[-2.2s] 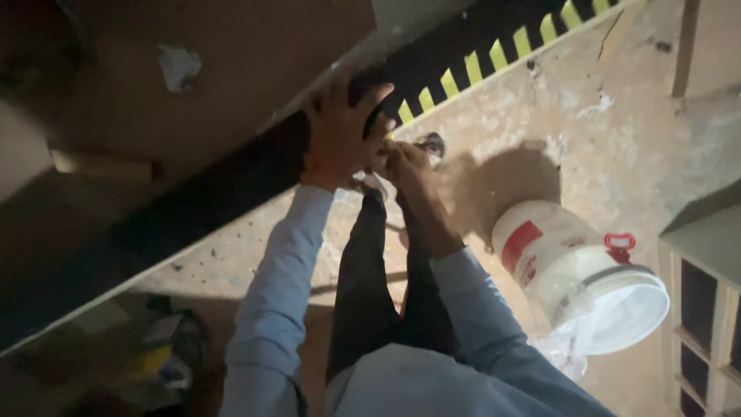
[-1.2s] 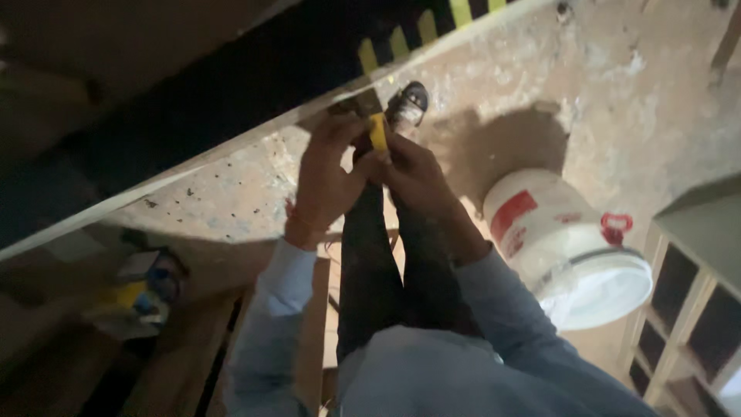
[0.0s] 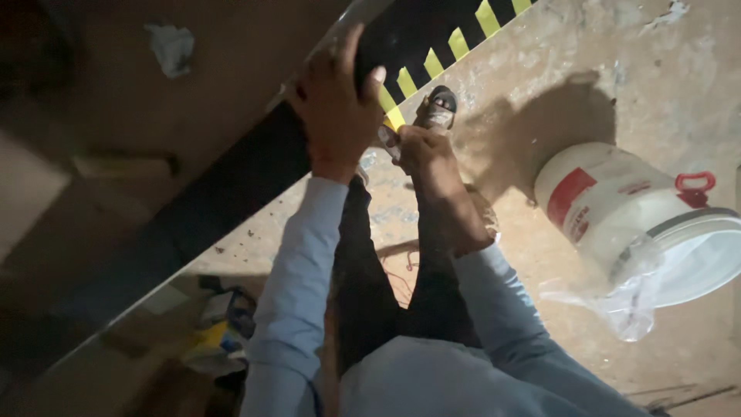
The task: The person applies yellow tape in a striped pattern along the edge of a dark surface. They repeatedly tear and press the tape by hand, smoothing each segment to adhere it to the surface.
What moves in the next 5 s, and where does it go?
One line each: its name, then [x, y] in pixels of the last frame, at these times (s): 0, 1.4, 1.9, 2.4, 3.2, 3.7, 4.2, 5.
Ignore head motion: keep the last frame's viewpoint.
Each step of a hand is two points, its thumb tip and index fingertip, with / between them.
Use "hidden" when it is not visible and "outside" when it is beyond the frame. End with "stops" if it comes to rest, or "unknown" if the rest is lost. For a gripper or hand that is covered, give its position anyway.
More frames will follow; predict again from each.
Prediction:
yellow tape roll: [393, 137] [409, 153] [398, 162] [403, 163] [387, 140] [376, 146] [382, 153] [388, 158]
left hand: [382, 78]/[354, 34] [408, 179]/[394, 148] [383, 135]/[378, 132] [388, 171]/[384, 164] [373, 108]/[352, 83] [367, 108]/[369, 96] [383, 116]/[360, 57] [407, 92]/[358, 39]
right hand: [410, 133]/[400, 151] [402, 194]/[392, 172] [394, 194]/[400, 173] [388, 202]/[397, 191] [392, 135]/[384, 153] [383, 130]/[378, 147] [389, 134]/[384, 158] [399, 141]/[381, 152]

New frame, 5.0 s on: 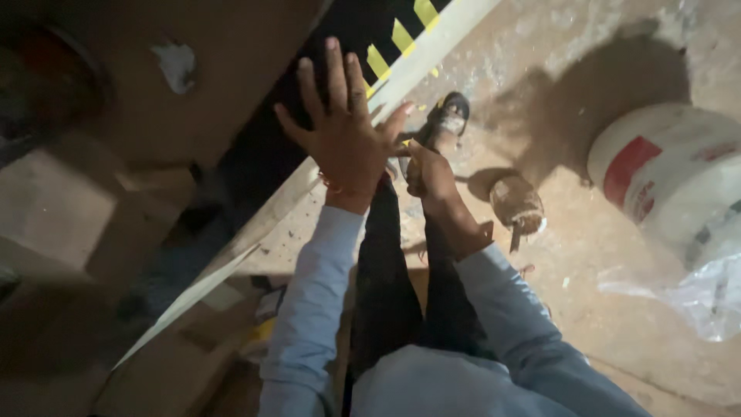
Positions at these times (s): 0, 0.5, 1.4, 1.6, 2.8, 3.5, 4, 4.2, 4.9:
yellow tape roll: [404, 160] [399, 154] [387, 140] [385, 148] [405, 167] [397, 143] [398, 148] [388, 151] [395, 169]
left hand: [413, 96]/[352, 51] [404, 175]/[392, 152] [366, 94]/[326, 66] [372, 99]/[330, 59] [391, 155]/[343, 109] [384, 107]/[378, 115] [387, 111]/[339, 87] [380, 112]/[319, 68] [387, 130]/[340, 72]
right hand: [414, 141]/[396, 154] [396, 191]/[390, 175] [387, 125]/[385, 152] [391, 128]/[388, 152] [399, 179]/[393, 174] [400, 132]/[400, 165] [402, 137]/[389, 150] [399, 142]/[394, 164] [395, 143]/[388, 160]

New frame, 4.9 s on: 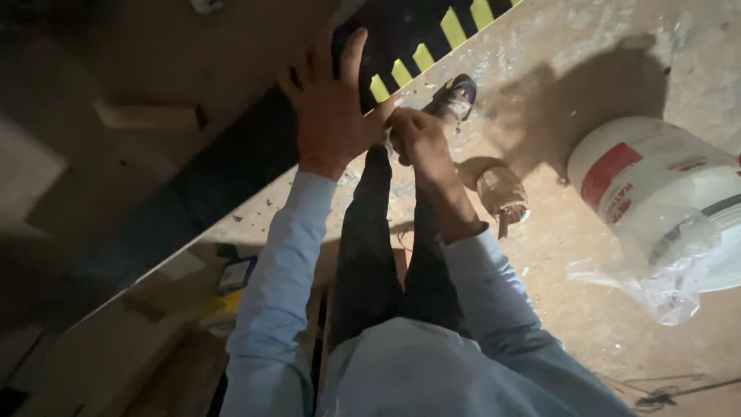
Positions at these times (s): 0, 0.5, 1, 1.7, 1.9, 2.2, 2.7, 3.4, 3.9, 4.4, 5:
yellow tape roll: [395, 139] [371, 142] [404, 141] [391, 147] [387, 149] [378, 121] [380, 127] [389, 135] [391, 156] [370, 169] [373, 146]
left hand: [394, 97]/[359, 28] [396, 93]/[354, 22] [391, 71]/outside [399, 164]/[386, 146] [389, 145]/[376, 134] [368, 80]/[353, 84] [369, 77]/[335, 37] [385, 101]/[350, 33] [379, 128]/[338, 76] [361, 143]/[352, 140] [357, 103]/[325, 78]
right hand: [399, 113]/[389, 129] [392, 115]/[394, 126] [421, 118]/[414, 134] [395, 186]/[386, 171] [389, 179]/[378, 172] [386, 122]/[383, 147] [388, 115]/[373, 130] [392, 114]/[390, 129] [380, 178]/[375, 166] [369, 175]/[369, 188] [368, 131]/[371, 158]

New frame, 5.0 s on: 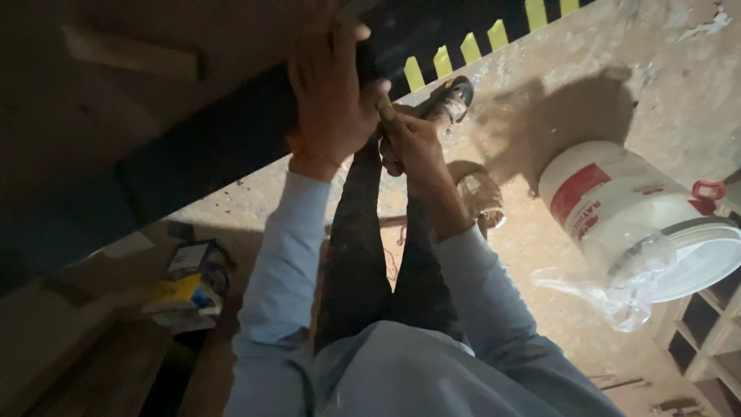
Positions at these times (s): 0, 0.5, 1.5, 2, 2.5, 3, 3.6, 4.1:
yellow tape roll: [390, 125] [388, 140] [352, 138] [351, 144] [356, 138] [363, 109] [367, 128] [369, 123]
left hand: [386, 75]/[362, 40] [392, 94]/[372, 28] [368, 112]/[365, 40] [363, 117]/[333, 50] [361, 109]/[346, 114] [360, 46]/[337, 39] [362, 65]/[339, 11] [379, 87]/[364, 5]
right hand: [388, 108]/[384, 137] [389, 110]/[377, 132] [370, 123]/[373, 137] [349, 147]/[339, 152] [351, 148]/[343, 155] [365, 97]/[362, 135] [369, 111]/[369, 139] [381, 105]/[388, 122]

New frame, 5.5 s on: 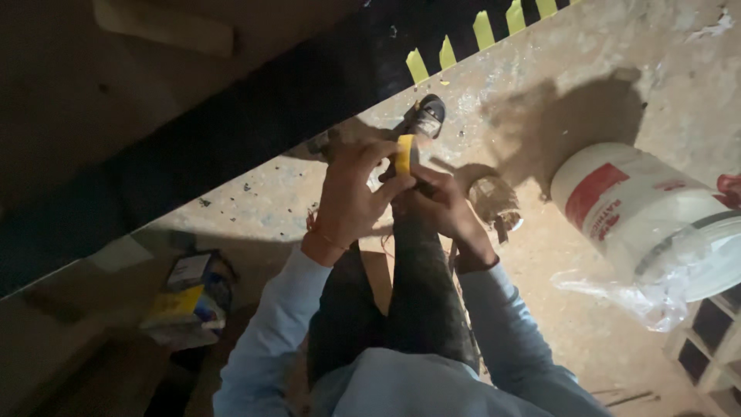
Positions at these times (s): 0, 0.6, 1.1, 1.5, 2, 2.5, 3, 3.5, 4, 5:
yellow tape roll: [406, 158] [387, 149] [386, 156] [397, 162] [387, 173] [375, 186] [379, 157] [374, 163] [369, 180] [397, 176]
left hand: [414, 178]/[400, 144] [380, 95]/[363, 98] [374, 92]/[334, 44] [403, 133]/[361, 53] [391, 120]/[371, 37] [393, 195]/[376, 174] [385, 118]/[365, 121] [372, 110]/[340, 66] [379, 137]/[363, 73] [363, 98]/[346, 49]
right hand: [407, 195]/[396, 172] [395, 152]/[388, 180] [387, 146]/[381, 172] [396, 147]/[381, 158] [347, 155]/[358, 168] [378, 217]/[371, 204] [383, 155]/[377, 179] [381, 156]/[377, 180] [378, 152]/[367, 166] [383, 207]/[378, 190]

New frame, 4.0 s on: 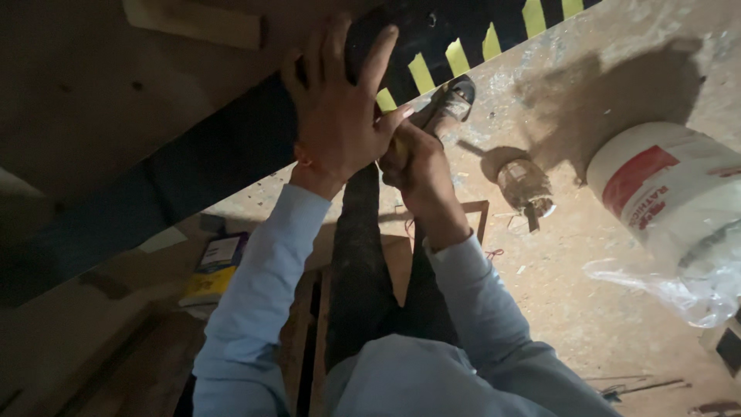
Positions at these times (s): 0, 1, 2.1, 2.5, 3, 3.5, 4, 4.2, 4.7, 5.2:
yellow tape roll: [393, 154] [422, 149] [400, 145] [406, 140] [409, 159] [372, 173] [445, 159] [447, 133] [441, 137] [427, 145]
left hand: [404, 108]/[387, 37] [388, 65]/[370, 9] [399, 95]/[378, 81] [420, 91]/[402, 35] [425, 118]/[415, 42] [416, 115]/[425, 47] [454, 163]/[440, 156] [444, 117]/[433, 123] [446, 87]/[414, 36] [438, 114]/[423, 37]
right hand: [402, 125]/[390, 139] [407, 182]/[402, 165] [399, 130]/[393, 155] [409, 130]/[402, 150] [416, 136]/[404, 149] [389, 142]/[389, 160] [437, 186]/[428, 179] [446, 158]/[433, 167] [453, 124]/[437, 151] [437, 132]/[420, 141]

